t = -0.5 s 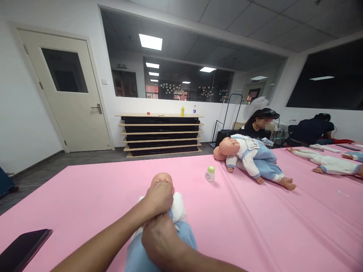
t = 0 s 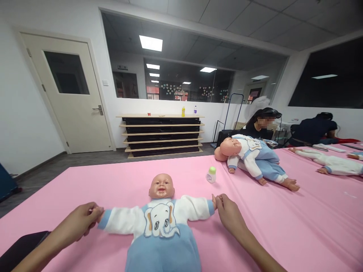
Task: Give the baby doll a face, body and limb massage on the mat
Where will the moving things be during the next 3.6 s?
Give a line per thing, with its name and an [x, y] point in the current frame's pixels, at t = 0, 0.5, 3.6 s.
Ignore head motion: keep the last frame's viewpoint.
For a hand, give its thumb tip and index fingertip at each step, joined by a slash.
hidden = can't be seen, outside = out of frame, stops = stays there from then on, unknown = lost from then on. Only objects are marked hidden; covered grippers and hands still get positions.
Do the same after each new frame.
baby doll in blue and white elephant romper: [162, 238] [162, 239] [143, 249]
left hand: [106, 208]/[99, 219] [116, 195]/[110, 206] [156, 194]/[153, 198]
right hand: [218, 198]/[218, 205] [212, 189]/[213, 197] [162, 229]/[158, 227]

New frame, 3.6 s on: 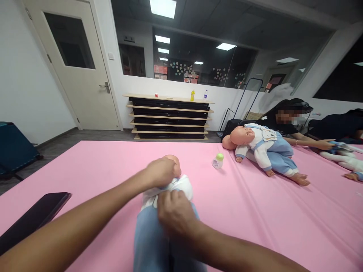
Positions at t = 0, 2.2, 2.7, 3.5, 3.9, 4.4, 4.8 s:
baby doll in blue and white elephant romper: [152, 218] [150, 214] [168, 213] stops
left hand: [164, 172]/[161, 176] [171, 174]/[168, 178] [114, 188]/[104, 198] [162, 171]/[159, 177] unknown
right hand: [170, 203]/[166, 201] [162, 206]/[159, 206] [223, 183]/[227, 193] [184, 193]/[184, 198] [227, 181]/[227, 192] [195, 177]/[196, 181] [189, 184]/[190, 188]

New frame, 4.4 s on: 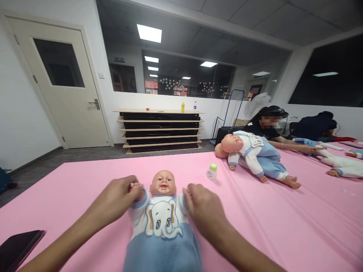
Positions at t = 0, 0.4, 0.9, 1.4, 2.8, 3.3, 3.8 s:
baby doll in blue and white elephant romper: [163, 239] [161, 240] [162, 237] [160, 237] [162, 236] [163, 234] [162, 230]
right hand: [188, 195]/[188, 199] [182, 204]/[182, 209] [221, 195]/[222, 207] [188, 171]/[190, 178] [211, 243]/[209, 246] [218, 236]/[219, 242] [191, 172]/[192, 176]

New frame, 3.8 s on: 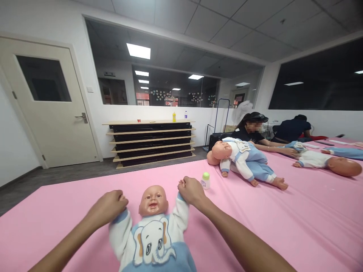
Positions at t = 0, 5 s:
baby doll in blue and white elephant romper: [154, 255] [151, 240]
left hand: [123, 203]/[118, 208] [108, 220]/[105, 226]
right hand: [183, 185]/[185, 188] [188, 202]/[190, 205]

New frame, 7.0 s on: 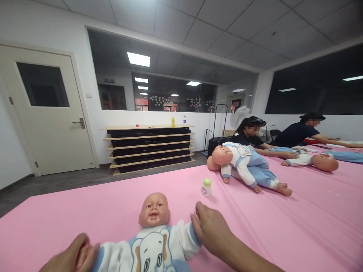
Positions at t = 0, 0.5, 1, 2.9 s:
baby doll in blue and white elephant romper: [152, 258] [152, 256] [152, 226] [150, 253]

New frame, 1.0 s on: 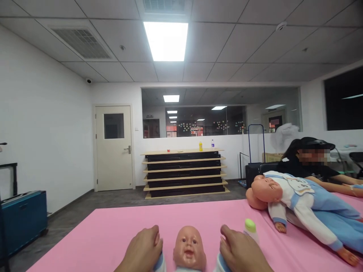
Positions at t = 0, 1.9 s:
baby doll in blue and white elephant romper: [189, 264] outside
left hand: [157, 241]/[156, 248] [153, 259]/[149, 268]
right hand: [224, 237]/[221, 239] [233, 253]/[230, 256]

